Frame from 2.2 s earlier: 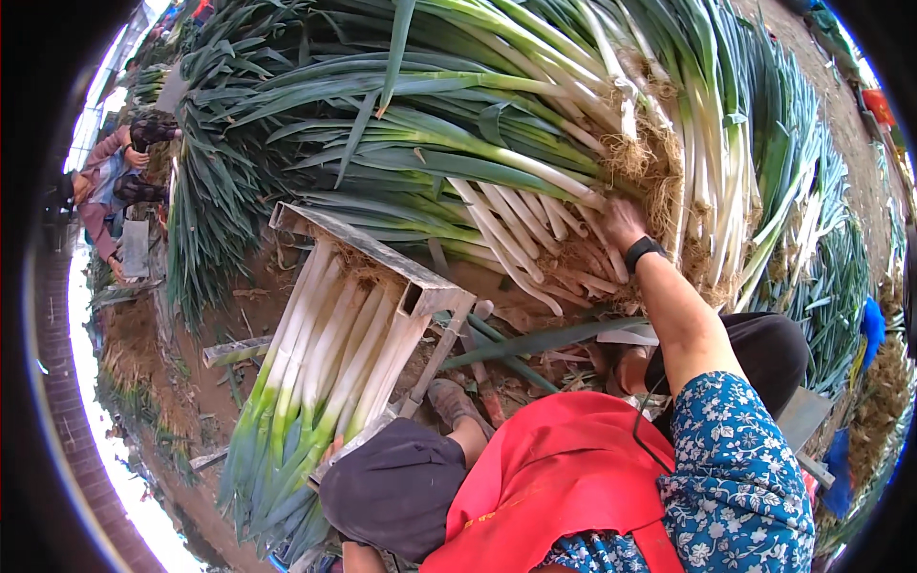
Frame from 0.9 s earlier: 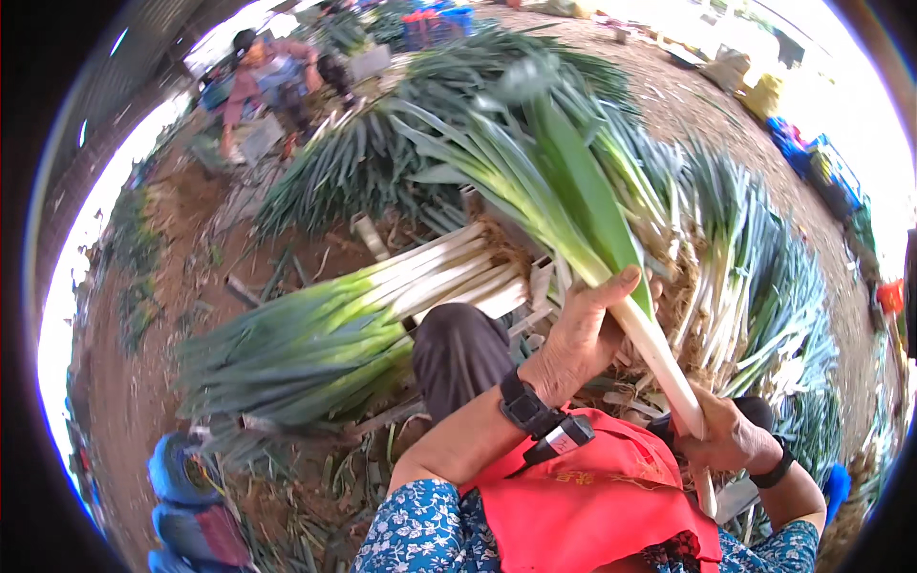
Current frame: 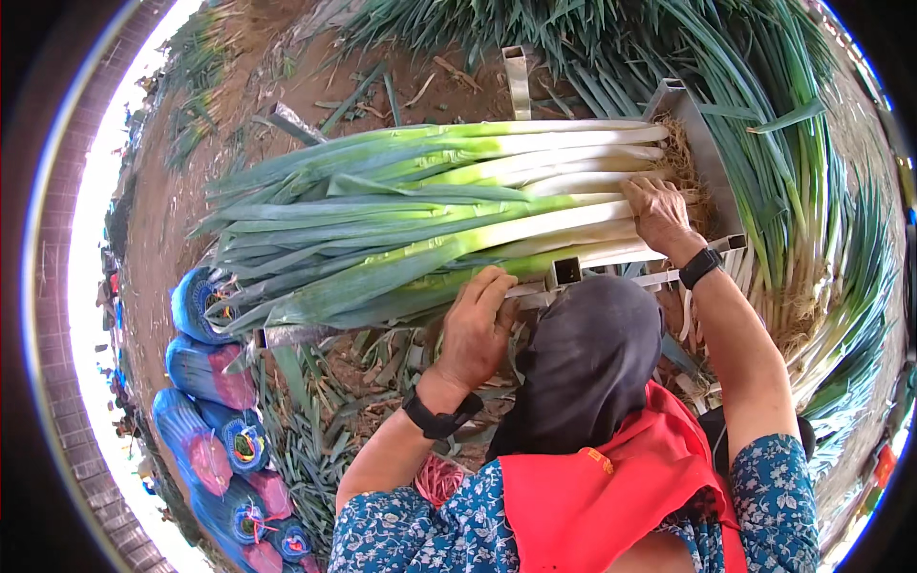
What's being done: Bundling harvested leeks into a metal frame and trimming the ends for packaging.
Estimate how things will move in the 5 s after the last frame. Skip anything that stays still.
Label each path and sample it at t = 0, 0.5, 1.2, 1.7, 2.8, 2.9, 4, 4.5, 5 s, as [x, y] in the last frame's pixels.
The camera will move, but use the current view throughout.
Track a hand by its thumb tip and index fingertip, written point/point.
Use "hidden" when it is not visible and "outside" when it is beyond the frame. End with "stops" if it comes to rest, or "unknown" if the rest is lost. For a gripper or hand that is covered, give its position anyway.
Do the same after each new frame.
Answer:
pair of leeks: [458, 239] [466, 245] [499, 137] [506, 196] hidden hidden hidden hidden hidden
bunch of leeks: hidden hidden hidden hidden [862, 338] [862, 338] [841, 349] [874, 391] [870, 451]
left hand: [509, 300]/[509, 269] [442, 279]/[434, 246] [496, 140]/[472, 130] [492, 137]/[468, 134] [479, 173]/[481, 162] [478, 169]/[479, 157] [722, 354]/[723, 345] [755, 386]/[752, 374] [805, 370]/[795, 349]
right hand: [640, 202]/[625, 180] [632, 247]/[637, 202] [630, 135]/[622, 116] [575, 212]/[570, 186] [727, 243]/[736, 220] [749, 259]/[760, 242] [784, 359]/[791, 371] [813, 382]/[809, 367] [813, 459]/[811, 441]

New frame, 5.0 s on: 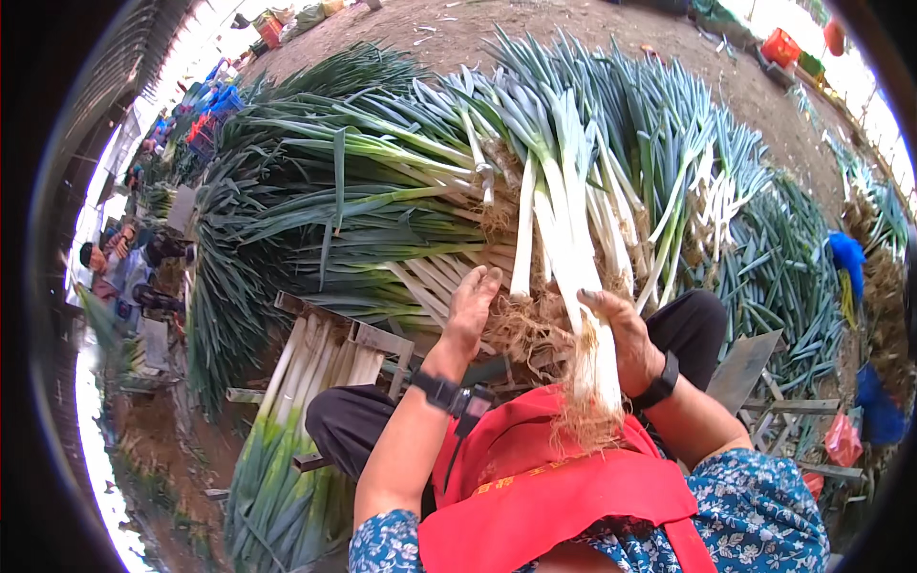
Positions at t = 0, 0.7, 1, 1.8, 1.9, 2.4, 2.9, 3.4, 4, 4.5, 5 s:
bunch of leeks: [563, 208] [542, 275] [593, 312] [191, 352] [207, 445] [253, 474] [273, 464] [264, 456] [240, 460] [256, 452] [256, 459]
left hand: [501, 274]/[499, 267] [591, 385]/[565, 362] [589, 315]/[606, 318] [184, 456]/[179, 410] [183, 482]/[180, 445] [294, 468]/[301, 457] [315, 479]/[301, 471] [335, 459]/[319, 443] [308, 471]/[286, 458] [321, 493]/[308, 479] [316, 473]/[299, 461]
right hand: [587, 292]/[562, 294] [563, 365]/[562, 344] [659, 438]/[646, 416] [481, 481]/[398, 381] [409, 437]/[319, 376] [332, 358]/[307, 351] [356, 379]/[338, 374] [361, 360]/[348, 346] [320, 399]/[311, 396] [349, 401]/[334, 392] [352, 389]/[334, 379]

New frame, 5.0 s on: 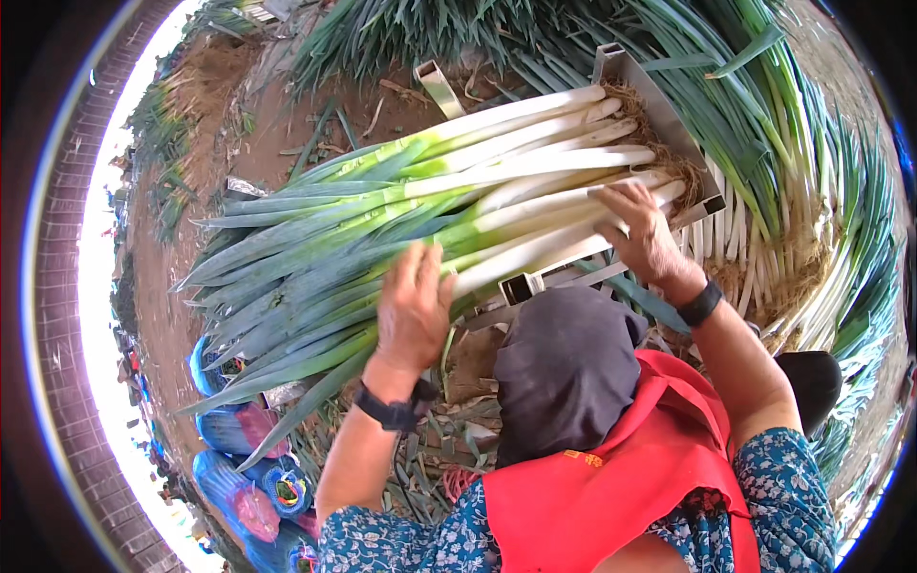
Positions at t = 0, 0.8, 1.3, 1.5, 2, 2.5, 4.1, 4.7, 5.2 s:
bunch of leeks: [437, 229] [430, 190] hidden hidden hidden hidden hidden hidden hidden
bunch of three leeks: hidden hidden hidden hidden [839, 308] [831, 298] [864, 363] [858, 356] [853, 340]
loose leek leaf: hidden hidden hidden hidden hidden hidden [837, 362] [825, 341] [833, 436]
left hand: [448, 277]/[437, 243] [418, 202]/[424, 180] [420, 225]/[424, 206] [402, 165]/[400, 151] [749, 339]/[752, 327] [720, 341]/[715, 332] [844, 366]/[824, 385] [846, 361]/[803, 381] [831, 348]/[792, 362]
right hand: [600, 226]/[590, 194] [549, 162]/[542, 149] [629, 194]/[625, 184] [875, 254]/[873, 241] [801, 372]/[806, 371] [788, 343]/[793, 346] [837, 370]/[831, 367] [833, 359]/[835, 339] [825, 396]/[829, 389]

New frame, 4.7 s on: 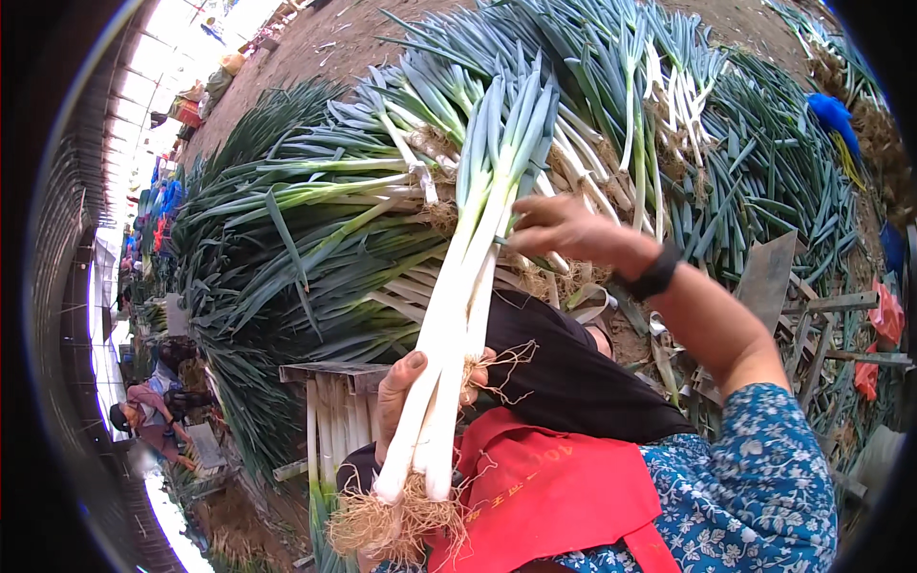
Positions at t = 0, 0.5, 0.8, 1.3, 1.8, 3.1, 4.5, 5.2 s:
bunch of three leeks: [483, 229] [467, 236] [451, 263] [209, 471] [316, 536] [335, 524] [344, 521] [334, 511]
loose leek leaf: [504, 241] [692, 155] hidden hidden hidden hidden hidden hidden
left hand: [409, 349]/[480, 351] [385, 385]/[451, 369] [429, 423]/[433, 345] [386, 497]/[292, 486] [331, 553]/[337, 544] [358, 545]/[338, 543] [328, 539]/[312, 538] [332, 545]/[313, 542]
right hand: [524, 232]/[521, 202] [626, 183]/[626, 165] [498, 208]/[457, 225] [186, 499]/[169, 455] [324, 517]/[290, 523] [355, 483]/[342, 482] [368, 460]/[362, 461] [348, 434]/[347, 434]

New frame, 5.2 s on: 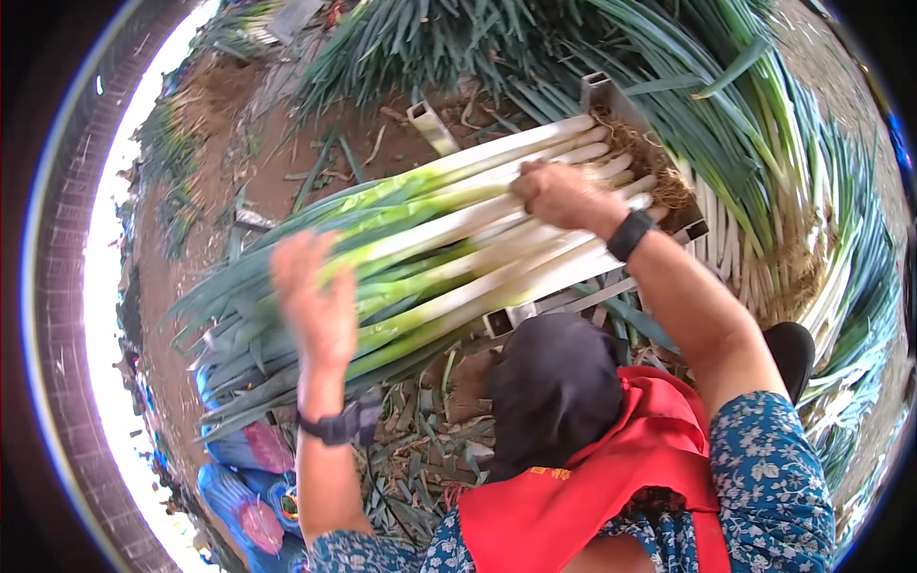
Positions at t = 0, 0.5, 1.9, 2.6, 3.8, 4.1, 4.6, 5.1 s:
bunch of three leeks: [394, 244] [415, 236] hidden hidden hidden hidden hidden hidden
bunch of leeks with roots: hidden hidden [827, 272] [856, 310] [837, 334] [842, 331] [844, 336] [889, 353]
thin single leek: hidden hidden hidden [839, 283] hidden hidden [870, 385] hidden
left hand: [333, 277]/[311, 246] [445, 238]/[457, 221] [715, 343]/[717, 329] [744, 333]/[739, 325] unknown
right hand: [526, 203]/[517, 198] [561, 175]/[564, 174] [789, 310]/[795, 320] [833, 358]/[829, 338] [791, 385]/[780, 373] [791, 386]/[782, 375] [817, 413]/[806, 393] [812, 499]/[808, 440]

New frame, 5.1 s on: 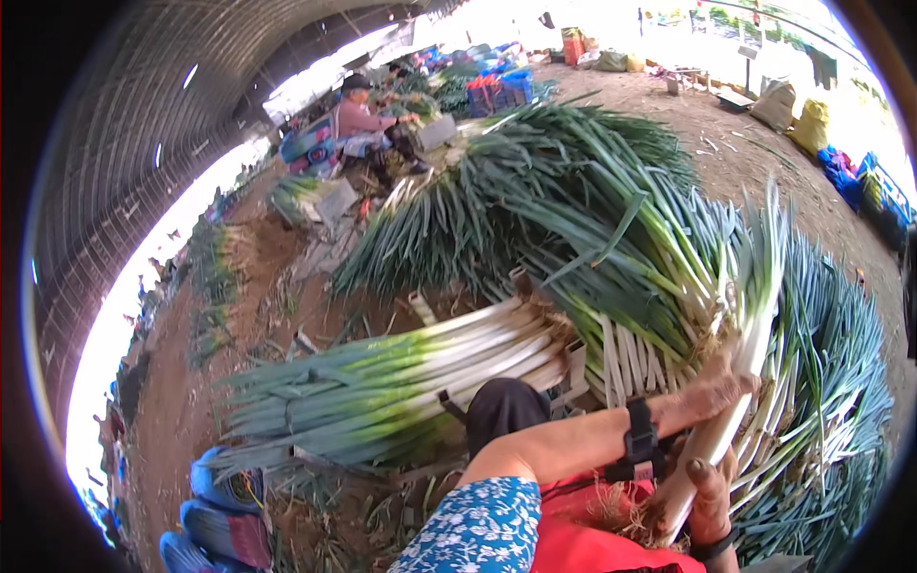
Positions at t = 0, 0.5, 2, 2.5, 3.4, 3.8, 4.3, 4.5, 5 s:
bunch of leeks with roots: [752, 337] [352, 312] [415, 347] [418, 358] [431, 361] [436, 361] [449, 351] stops
left hand: [756, 383]/[745, 327] [351, 311]/[355, 291] [423, 354]/[415, 335] [422, 355]/[431, 342] [434, 386]/[435, 365] [438, 384]/[440, 363] [448, 389]/[455, 366] [441, 393]/[454, 376] [439, 364]/[442, 354]
right hand: [703, 462]/[696, 436] [531, 371]/[495, 315] [486, 340]/[488, 327] [496, 336]/[499, 325] [507, 370]/[504, 365] [504, 371]/[503, 369] [532, 359]/[535, 358] [521, 354]/[519, 352] [741, 278]/[738, 282]

